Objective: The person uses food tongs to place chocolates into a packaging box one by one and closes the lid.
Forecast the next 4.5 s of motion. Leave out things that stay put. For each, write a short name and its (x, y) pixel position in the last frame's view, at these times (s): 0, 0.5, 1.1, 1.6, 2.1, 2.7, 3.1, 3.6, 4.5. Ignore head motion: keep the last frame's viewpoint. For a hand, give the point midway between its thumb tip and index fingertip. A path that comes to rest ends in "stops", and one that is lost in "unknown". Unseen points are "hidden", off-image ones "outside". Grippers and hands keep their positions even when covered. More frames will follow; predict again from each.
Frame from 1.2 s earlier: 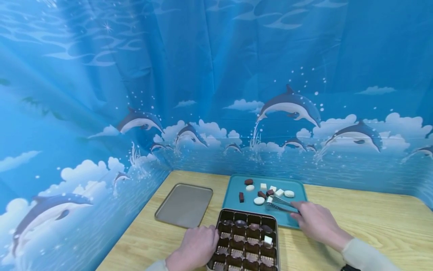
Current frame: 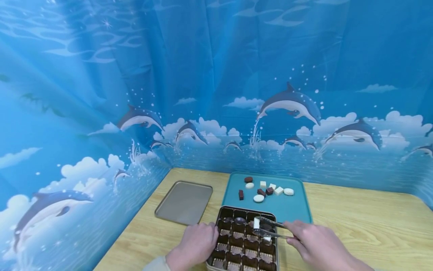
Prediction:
metal food tongs: (278, 230) (273, 234) (274, 227) (276, 206) (274, 200) (274, 201) (275, 200) (274, 202) (270, 203)
white square chocolate: (256, 224) (252, 229) (255, 237) stops
right hand: (284, 234) (279, 239) (281, 230) (281, 209) (278, 203) (278, 203) (280, 203) (280, 206) (273, 207)

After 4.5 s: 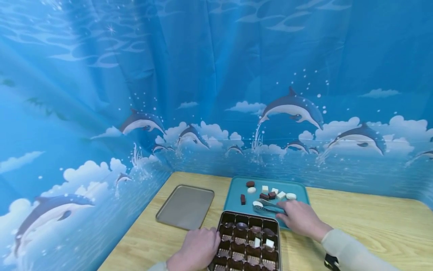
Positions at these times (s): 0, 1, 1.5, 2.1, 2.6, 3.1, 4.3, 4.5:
metal food tongs: (273, 208) (278, 204) (271, 217) (258, 233) (258, 233) (257, 233) (257, 227) (257, 224)
white oval chocolate: (258, 204) (262, 200) (253, 215) (240, 233) (239, 233) (239, 234) (239, 239) (239, 239)
right hand: (275, 212) (282, 207) (276, 220) (262, 238) (262, 237) (261, 237) (262, 228) (266, 224)

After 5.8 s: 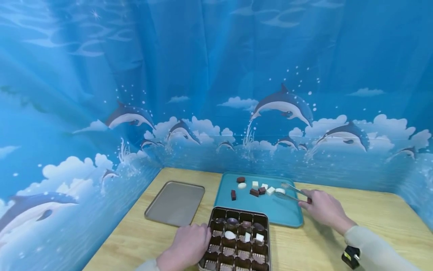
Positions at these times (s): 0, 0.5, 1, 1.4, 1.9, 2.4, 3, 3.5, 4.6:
metal food tongs: (296, 194) (295, 194) (293, 195) (295, 197) (289, 200) (273, 206) (244, 219) (235, 223) (248, 213)
white oval chocolate: (280, 191) (280, 191) (280, 192) (281, 194) (273, 195) (255, 202) (228, 218) (217, 223) (218, 233)
right hand: (299, 197) (298, 198) (297, 198) (298, 200) (294, 203) (279, 209) (251, 221) (239, 225) (251, 214)

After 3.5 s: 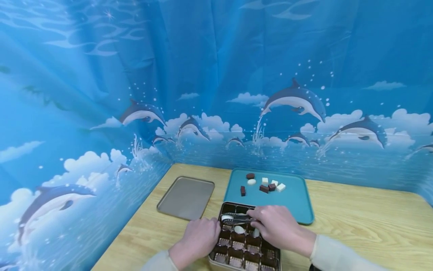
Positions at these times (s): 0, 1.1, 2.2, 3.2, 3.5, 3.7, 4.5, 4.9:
metal food tongs: (244, 219) (257, 209) (280, 192) (278, 195) (281, 198) (284, 198) (294, 217) (299, 237)
white oval chocolate: (227, 218) (228, 228) stops
dark rectangular chocolate: (264, 189) (264, 189) (264, 189) (262, 194) (264, 197) (265, 196) (269, 211) (269, 230)
right hand: (248, 221) (260, 210) (285, 195) (282, 199) (285, 202) (288, 202) (302, 220) (306, 242)

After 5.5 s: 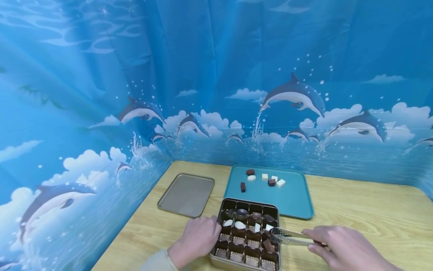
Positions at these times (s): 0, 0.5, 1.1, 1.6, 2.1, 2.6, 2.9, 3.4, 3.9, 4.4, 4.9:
metal food tongs: (298, 239) (295, 213) (286, 191) (286, 185) (288, 186) (287, 186) (288, 186) (287, 193) (284, 214) (278, 235) (277, 239)
dark square chocolate: (271, 182) (271, 182) (271, 182) (271, 182) (273, 183) (273, 183) (273, 183) (270, 188) (262, 210) (256, 232) (254, 241)
right hand: (305, 243) (301, 217) (293, 195) (291, 188) (292, 190) (291, 189) (291, 189) (294, 196) (292, 217) (286, 239) (284, 244)

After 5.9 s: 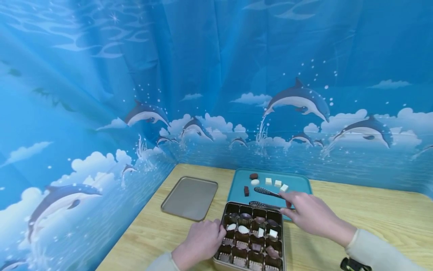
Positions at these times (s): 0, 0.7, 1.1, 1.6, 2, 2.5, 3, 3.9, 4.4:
metal food tongs: (273, 201) (262, 192) (260, 192) (259, 192) (263, 191) (270, 195) (266, 192) (266, 197) (266, 217)
dark rectangular chocolate: (246, 191) (246, 191) (246, 190) (244, 190) (245, 192) (252, 194) (251, 193) (247, 197) (245, 217)
right hand: (278, 202) (267, 201) (264, 201) (264, 197) (267, 195) (275, 197) (270, 195) (272, 199) (274, 219)

